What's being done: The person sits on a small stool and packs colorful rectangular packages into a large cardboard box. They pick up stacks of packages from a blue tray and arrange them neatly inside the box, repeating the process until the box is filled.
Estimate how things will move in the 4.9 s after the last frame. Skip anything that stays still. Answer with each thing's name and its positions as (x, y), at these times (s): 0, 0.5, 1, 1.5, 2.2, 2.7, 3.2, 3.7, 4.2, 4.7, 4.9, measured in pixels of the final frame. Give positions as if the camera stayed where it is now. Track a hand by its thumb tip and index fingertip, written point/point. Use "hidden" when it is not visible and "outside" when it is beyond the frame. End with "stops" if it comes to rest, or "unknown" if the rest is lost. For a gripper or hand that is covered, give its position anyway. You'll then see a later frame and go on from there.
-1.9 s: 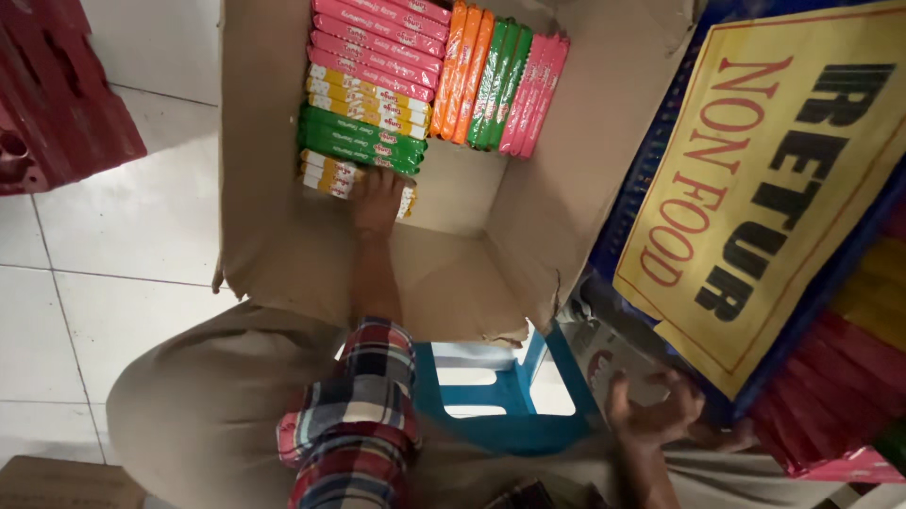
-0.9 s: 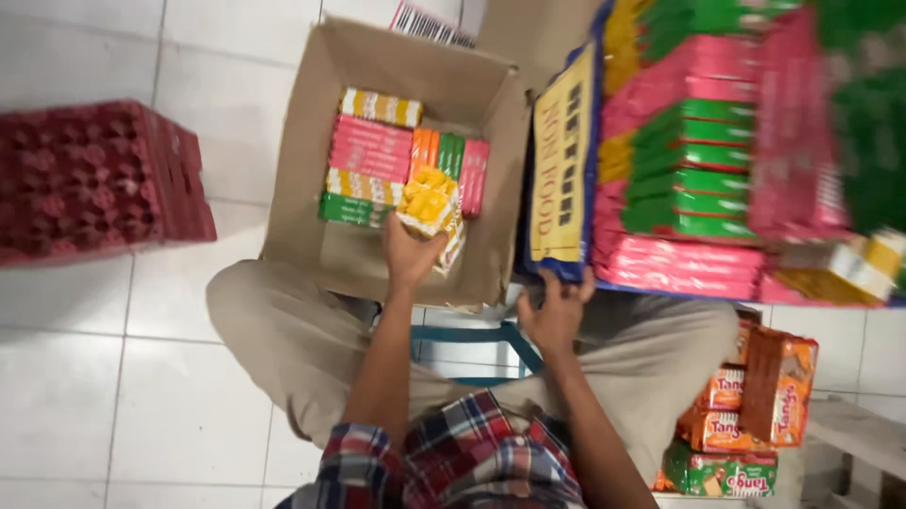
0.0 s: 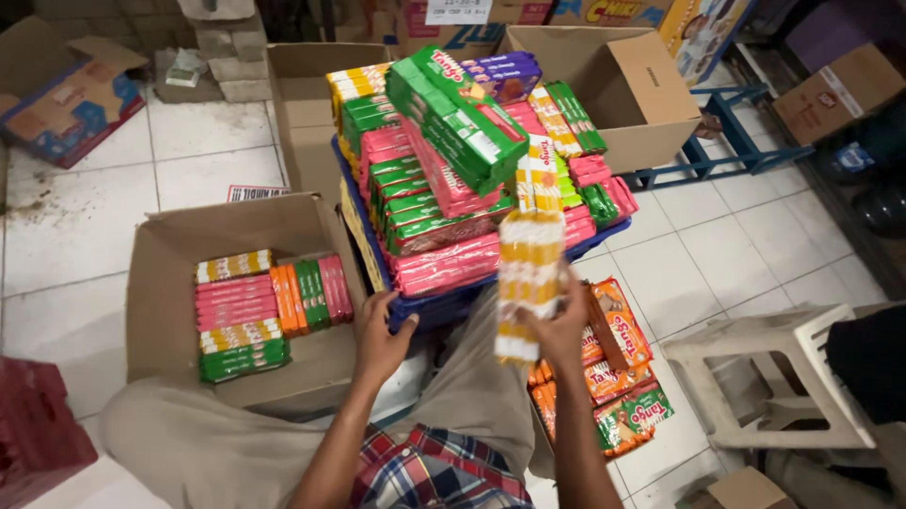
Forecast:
yellow and white wafer pack stack: (529, 283) (553, 149) (561, 152) stops
green wafer pack stack: (243, 361) (243, 361) (243, 361) (243, 361) (259, 364) (254, 364) (284, 326) (273, 304) (344, 299) (551, 298) (623, 237)
left hand: (415, 318)/(396, 295) (420, 331)/(401, 296) (411, 347)/(404, 301) (381, 337)/(383, 310) (285, 367)/(282, 347) (282, 359)/(280, 356) (293, 349)/(268, 331) (278, 312)/(230, 305) (337, 295)/(300, 282) (401, 293)/(377, 277) (404, 279)/(378, 264)
right hand: (512, 310)/(563, 263) (537, 184)/(565, 133) (558, 178)/(569, 187) (392, 330)/(389, 295) (407, 332)/(420, 325) (399, 324)/(409, 325) (390, 321)/(394, 316) (377, 340)/(382, 320) (374, 377)/(370, 292) (550, 322)/(585, 276) (618, 254)/(667, 225)

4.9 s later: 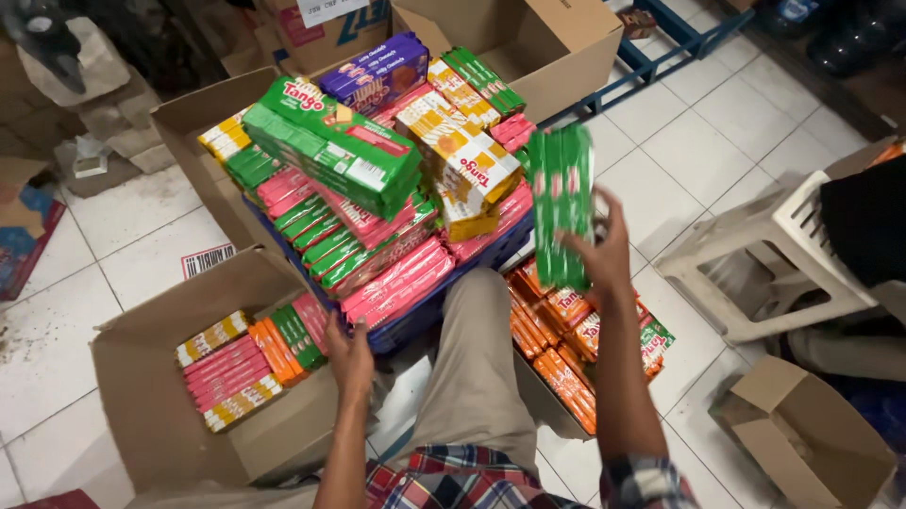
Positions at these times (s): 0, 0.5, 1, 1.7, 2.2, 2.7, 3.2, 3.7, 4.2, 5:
yellow and white wafer pack stack: (459, 148) (459, 148) (459, 148) (448, 132) (456, 142) (452, 141) (465, 130) (460, 108) (437, 64) (407, 93)
green wafer pack stack: (562, 206) (495, 116) (494, 116) (507, 129) stops
left hand: (361, 320)/(333, 311) (387, 314)/(339, 303) (386, 314)/(340, 302) (381, 326)/(354, 307) (381, 318)/(344, 299) (373, 316)/(338, 296) (375, 322)/(340, 301) (377, 323)/(339, 304) (371, 296)/(304, 287) (367, 275)/(333, 255)
right hand: (553, 236)/(596, 187) (498, 154)/(504, 114) (492, 137)/(498, 109) (469, 190)/(473, 152) (470, 196)/(472, 150) (458, 190)/(467, 150) (479, 147)/(487, 125) (441, 148)/(481, 102) (447, 92)/(413, 52) (398, 111)/(374, 87)

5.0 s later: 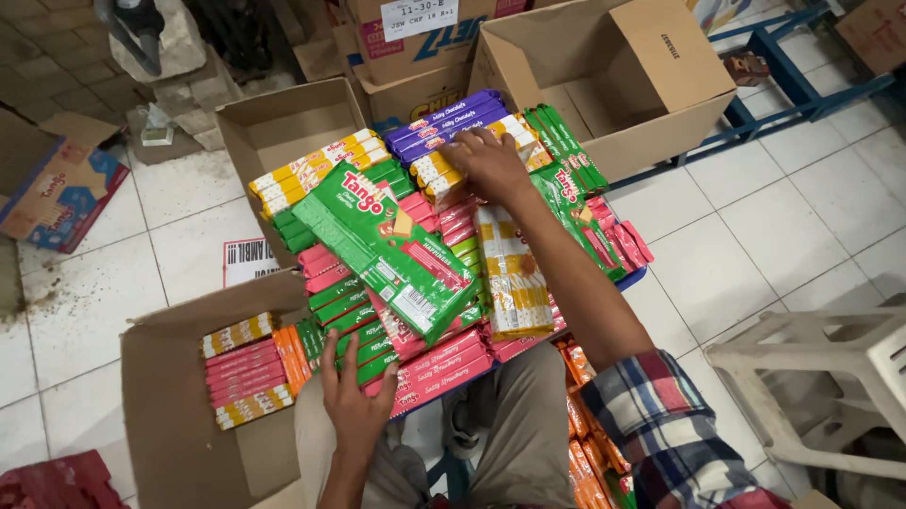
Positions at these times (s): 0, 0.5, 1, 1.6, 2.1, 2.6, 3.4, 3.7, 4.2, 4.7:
green wafer pack stack: (578, 212) (578, 212) (578, 212) (553, 207) (584, 218) (575, 211) (538, 131) (552, 138) stops
left hand: (390, 364)/(358, 336) (391, 366)/(358, 338) (389, 366)/(359, 338) (391, 359)/(357, 332) (387, 368)/(364, 349) (449, 380)/(444, 358) (447, 387)/(445, 366) (448, 385)/(446, 364) (449, 389)/(445, 361) (472, 400)/(462, 369)
right hand: (461, 173)/(440, 144) (439, 205)/(416, 137) (439, 195)/(410, 152) (540, 256)/(551, 212) (606, 238)/(610, 220) (556, 242)/(594, 190) (536, 166)/(552, 115) (539, 184)/(553, 165) (489, 303)/(520, 260) (538, 306)/(546, 289)

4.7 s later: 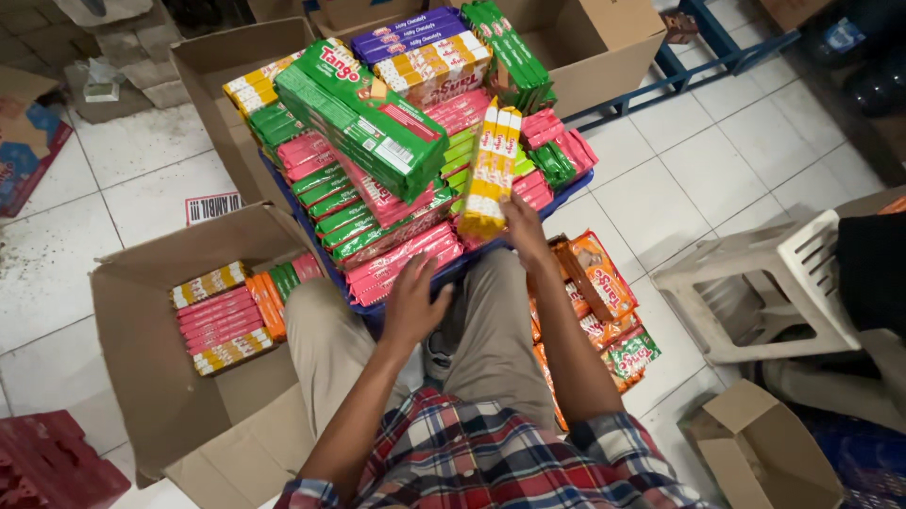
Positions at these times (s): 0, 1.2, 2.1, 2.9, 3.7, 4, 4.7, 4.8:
yellow and white wafer pack stack: (490, 170) (487, 102) (459, 93) stops
green Tango wafer pack stack: (362, 119) (362, 119) (362, 119) (362, 119) (374, 127) (478, 158) (511, 148) (499, 148)
pink wafer pack stack: (379, 192) (379, 192) (379, 192) (379, 192) (379, 192) (379, 192) (368, 140) (367, 139)
left hand: (448, 287)/(437, 259) (485, 141)/(476, 81) (458, 112)/(454, 76) (544, 174)/(544, 142) (421, 113)/(392, 84) (528, 174)/(522, 130) (424, 192)/(406, 149) (424, 190)/(406, 149)
right hand: (501, 195)/(507, 188) (488, 200)/(496, 173) (469, 206)/(494, 171) (496, 213)/(502, 188) (491, 236)/(485, 219) (569, 145)/(525, 117) (525, 116)/(575, 110) (510, 117)/(562, 110)

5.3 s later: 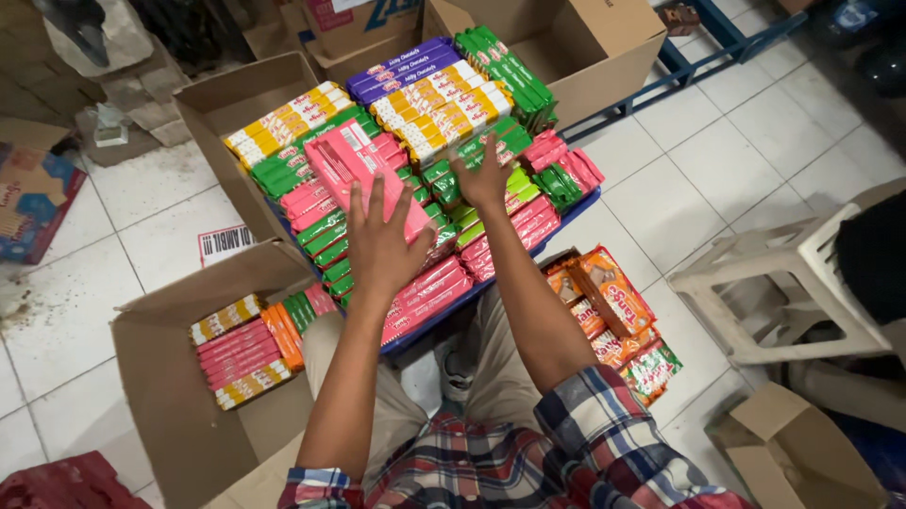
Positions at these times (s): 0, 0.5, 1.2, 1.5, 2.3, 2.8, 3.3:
pink wafer pack stack: (367, 181) (366, 183) (390, 196) (503, 234) (500, 185) stops
left hand: (434, 225)/(410, 188) (432, 226)/(412, 190) (417, 205)/(372, 157) (502, 251)/(495, 195) (433, 318)/(430, 300) (404, 337)/(400, 327) (402, 366)/(396, 356)
right hand: (449, 151)/(494, 131) (439, 146)/(490, 127) (494, 249)/(503, 227) (539, 221)/(522, 205) (505, 180)/(544, 175) (494, 198)/(532, 187) (464, 265)/(464, 263)

